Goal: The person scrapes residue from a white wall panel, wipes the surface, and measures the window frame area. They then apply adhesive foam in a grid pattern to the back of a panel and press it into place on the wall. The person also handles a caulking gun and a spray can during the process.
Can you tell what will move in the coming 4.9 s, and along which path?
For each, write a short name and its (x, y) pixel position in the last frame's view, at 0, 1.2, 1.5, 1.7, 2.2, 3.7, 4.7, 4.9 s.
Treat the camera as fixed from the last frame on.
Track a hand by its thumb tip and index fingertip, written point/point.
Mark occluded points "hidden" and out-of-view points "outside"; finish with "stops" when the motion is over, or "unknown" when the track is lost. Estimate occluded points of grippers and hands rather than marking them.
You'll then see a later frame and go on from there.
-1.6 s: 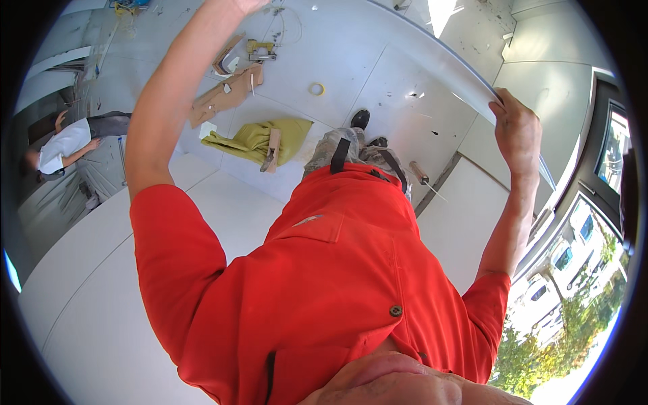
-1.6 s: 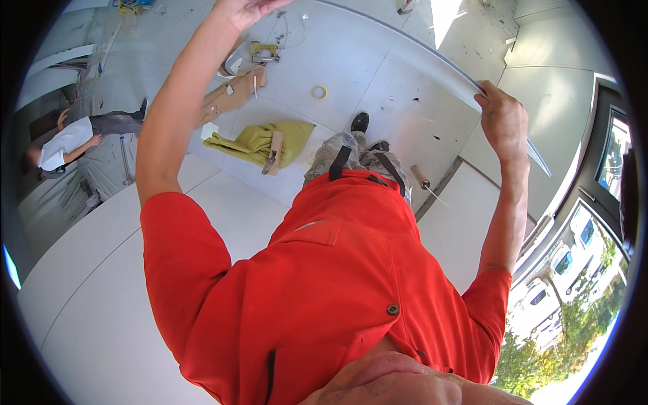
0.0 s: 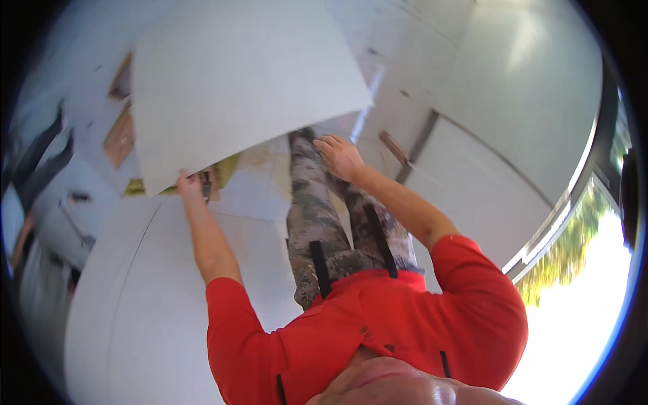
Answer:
white square panel: (243, 86) (246, 77) (268, 76) (270, 68) (252, 83) stops
foam adhesive spray can: (394, 148) (416, 161) (424, 166) (435, 157) (337, 136) (302, 130) (262, 116) (278, 173)
left hand: (178, 160)/(181, 158) (159, 155)/(160, 153) (217, 158)/(217, 159) (235, 160)/(236, 160) (293, 165)/(289, 155) (273, 179)/(296, 169) (312, 194)/(307, 192) (317, 204)/(314, 201)
right hand: (325, 149)/(319, 140) (423, 162)/(426, 161) (432, 166)/(439, 160) (438, 155)/(447, 141) (324, 137)/(321, 121) (225, 106)/(231, 79) (192, 106)/(193, 93) (217, 155)/(218, 137)

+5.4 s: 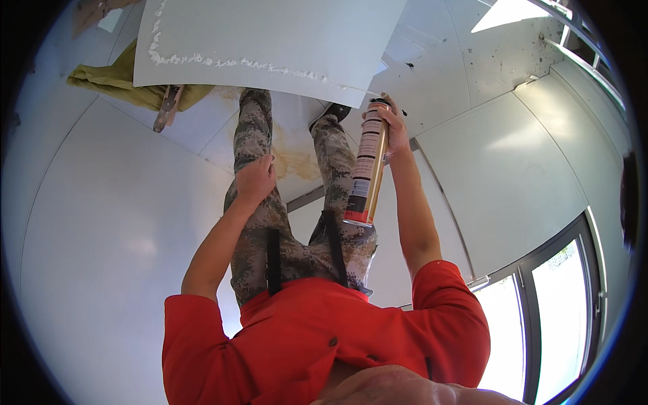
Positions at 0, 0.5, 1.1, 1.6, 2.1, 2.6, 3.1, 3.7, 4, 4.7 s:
foam adhesive spray can: (369, 162) (418, 53) outside outside outside (277, 66) (300, 86) (374, 115) (445, 150) (446, 113)
left hand: (272, 167)/(270, 161) (268, 166)/(265, 164) (260, 156)/(257, 146) (263, 151)/(259, 140) (264, 153)/(261, 142) (263, 150)/(260, 142) (262, 151)/(257, 146) (267, 152)/(261, 151) (271, 152)/(267, 151) (265, 167)/(261, 163)
right hand: (380, 109)/(380, 94) (449, 16)/(440, 13) unknown

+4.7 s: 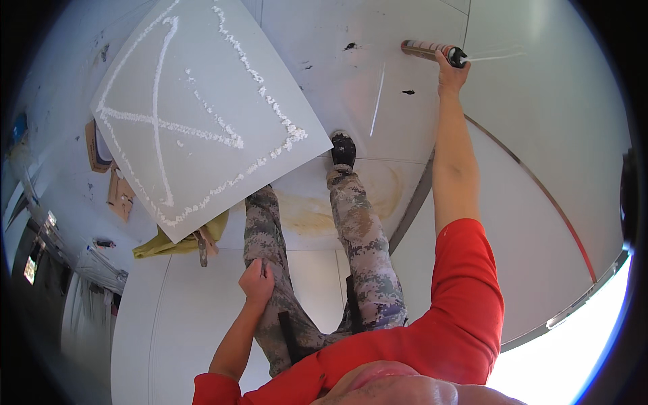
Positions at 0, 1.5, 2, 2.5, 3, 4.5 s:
black and orange caulking gun: (104, 243) (104, 243) (104, 243) (104, 243) (104, 243) (53, 217)
left hand: (268, 264)/(262, 264) (193, 345)/(194, 339) (119, 311)/(122, 307) (106, 282)/(112, 280) (85, 274)/(92, 271) (54, 320)/(55, 316)
right hand: (437, 51)/(457, 54) (173, 256)/(173, 241) (94, 262)/(93, 251) (72, 291)/(72, 284) (84, 259)/(86, 258) (74, 322)/(77, 324)

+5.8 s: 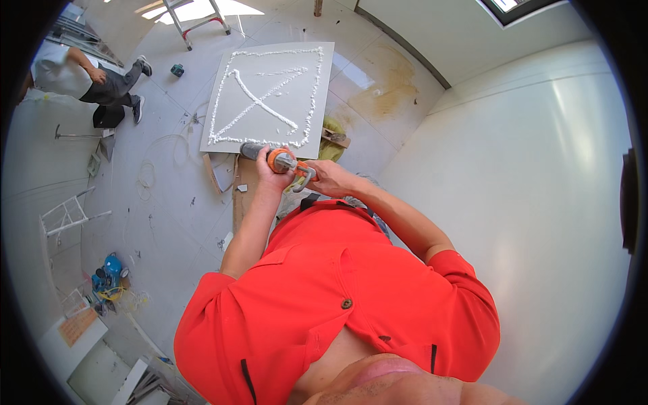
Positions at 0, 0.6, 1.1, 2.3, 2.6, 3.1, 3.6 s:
black and orange caulking gun: (275, 159) (315, 83) (295, 48) (263, 36) (239, 68) (205, 107) (204, 111)
left hand: (265, 146)/(281, 146) (362, 40)/(365, 42) (304, 18)/(305, 21) (350, 84)/(352, 95) (351, 83)/(346, 95) (342, 81)/(339, 91) (340, 81)/(338, 91)
right hand: (305, 185)/(301, 172) (403, 67)/(389, 67) (382, 6)/(362, 10) (284, 5)/(280, 11) (251, 45)/(251, 50) (213, 95)/(214, 98) (208, 101)/(209, 102)

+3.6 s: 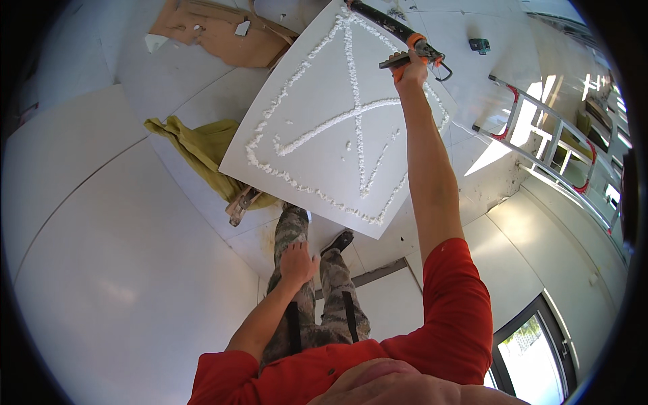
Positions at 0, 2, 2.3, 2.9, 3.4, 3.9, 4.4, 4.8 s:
black and orange caulking gun: (399, 31) (344, 220) (324, 220) (417, 220) (416, 185) (467, 184) (469, 155) (474, 195)
right hand: (412, 52)/(408, 51) (384, 265)/(372, 261) (354, 258)/(345, 257) (418, 261)/(410, 255) (414, 214)/(406, 214) (459, 212)/(453, 206) (465, 172)/(460, 169) (466, 220)/(461, 214)

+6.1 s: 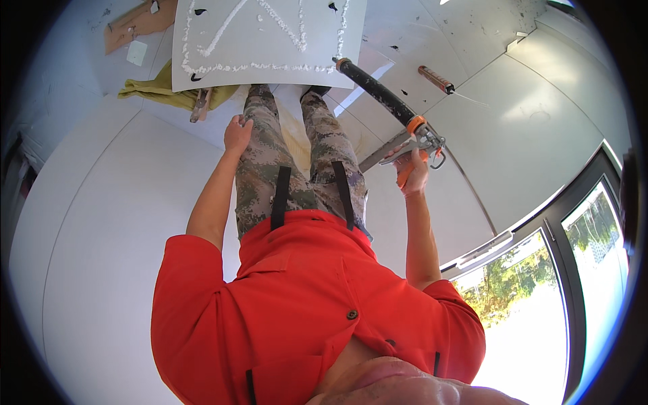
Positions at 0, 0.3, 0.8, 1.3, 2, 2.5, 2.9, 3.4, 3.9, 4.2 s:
black and orange caulking gun: (391, 103) (377, 116) (375, 116) (346, 80) (302, 72) outside outside outside outside outside
left hand: (251, 121)/(242, 116) (250, 121)/(241, 117) (251, 121)/(242, 115) (339, 135)/(332, 117) (334, 132)/(322, 117) (274, 126)/(266, 119) (264, 124)/(257, 124) (260, 121)/(253, 120) (256, 121)/(250, 119) (256, 130)/(251, 123)
right hand: (415, 147)/(404, 144) (397, 151)/(386, 151) (391, 148)/(381, 149) (365, 125)/(356, 121) (336, 100)/(330, 106) (354, 18)/(339, 22) outside outside outside outside

